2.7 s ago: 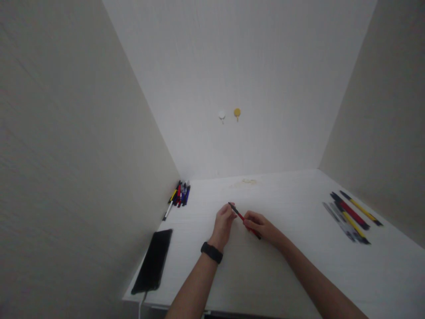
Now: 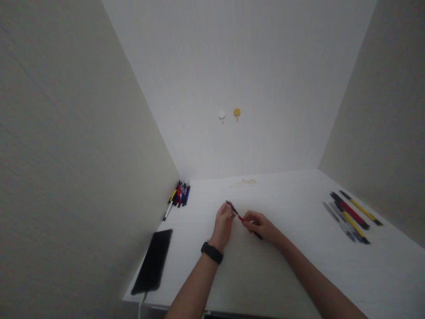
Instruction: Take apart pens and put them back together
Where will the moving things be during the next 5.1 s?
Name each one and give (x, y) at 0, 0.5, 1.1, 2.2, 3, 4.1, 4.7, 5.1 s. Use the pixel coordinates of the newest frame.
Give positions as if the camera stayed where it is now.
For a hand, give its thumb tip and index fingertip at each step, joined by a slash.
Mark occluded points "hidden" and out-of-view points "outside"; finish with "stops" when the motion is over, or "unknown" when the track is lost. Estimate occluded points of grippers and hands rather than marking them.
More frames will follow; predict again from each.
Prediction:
red pen barrel: (247, 224) (247, 224) (249, 222) (249, 220) (253, 229) (257, 221) (253, 226) (255, 222)
black pen grip section: (231, 206) (222, 203) (218, 206) (223, 216) hidden hidden hidden hidden
thin pen ink refill: hidden (235, 214) (237, 209) (239, 206) (239, 213) (245, 202) (241, 213) (236, 217)
left hand: (232, 205)/(233, 209) (221, 203)/(222, 204) (217, 202)/(217, 202) (221, 202)/(219, 203) (233, 207)/(232, 210) (235, 215)/(236, 214) (236, 208)/(238, 211) (231, 206)/(230, 210)
right hand: (242, 223)/(245, 224) (242, 225)/(245, 224) (244, 221)/(244, 218) (245, 217)/(245, 216) (243, 219)/(242, 223) (250, 209)/(247, 212) (244, 218)/(242, 221) (248, 210)/(245, 213)

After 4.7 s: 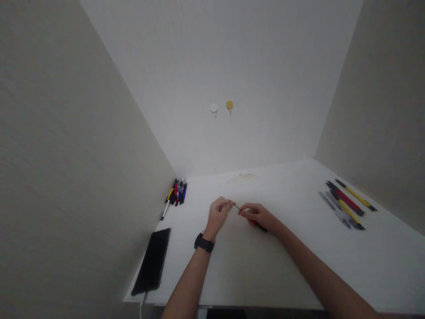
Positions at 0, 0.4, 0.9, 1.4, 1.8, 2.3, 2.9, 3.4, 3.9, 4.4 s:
red pen barrel: (251, 220) (253, 215) (252, 208) (253, 200) (243, 209) (239, 207) (225, 203) stops
thin pen ink refill: (237, 207) (233, 212) (234, 216) stops
black pen clicker with clip: (263, 229) (263, 225) (258, 221) (248, 213) (256, 220) (250, 214) (244, 207) stops
left hand: (233, 202)/(235, 206) (228, 202)/(228, 205) (217, 198)/(218, 200) (222, 200)/(224, 201) (240, 211)/(240, 204) (231, 205)/(232, 205) (221, 200)/(223, 206) stops
right hand: (241, 213)/(240, 215) (245, 204)/(242, 208) (248, 200)/(242, 199) (251, 198)/(251, 201) (245, 210)/(249, 209) (244, 210)/(240, 212) (245, 209)/(247, 211) stops

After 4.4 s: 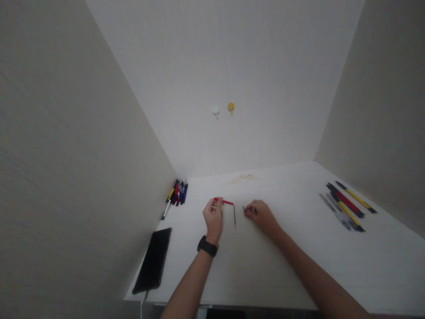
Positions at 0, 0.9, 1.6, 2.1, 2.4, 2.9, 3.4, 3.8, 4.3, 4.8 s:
red pen barrel: (224, 202) (244, 206) (248, 202) (253, 199) (253, 198) (249, 203) (250, 203) (254, 204) stops
left hand: (221, 199)/(223, 204) (241, 210)/(238, 209) (238, 209)/(241, 210) (241, 213)/(241, 212) (240, 214)/(242, 213) (244, 213)/(243, 209) (242, 210)/(241, 210) (227, 203)/(227, 196) (231, 212)/(233, 210) (230, 210)/(230, 206)
right hand: (246, 212)/(246, 212) (247, 208)/(245, 204) (250, 201)/(251, 201) (257, 196)/(257, 198) (257, 195)/(257, 198) (249, 201)/(252, 203) (251, 201)/(253, 202) (255, 207)/(256, 206) (254, 211)/(250, 202) (252, 207)/(250, 202)

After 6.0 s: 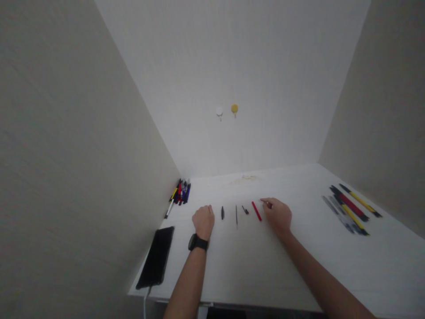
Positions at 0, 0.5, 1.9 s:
left hand: (210, 206)/(208, 213) (210, 206)/(207, 212) (230, 207)/(228, 208)

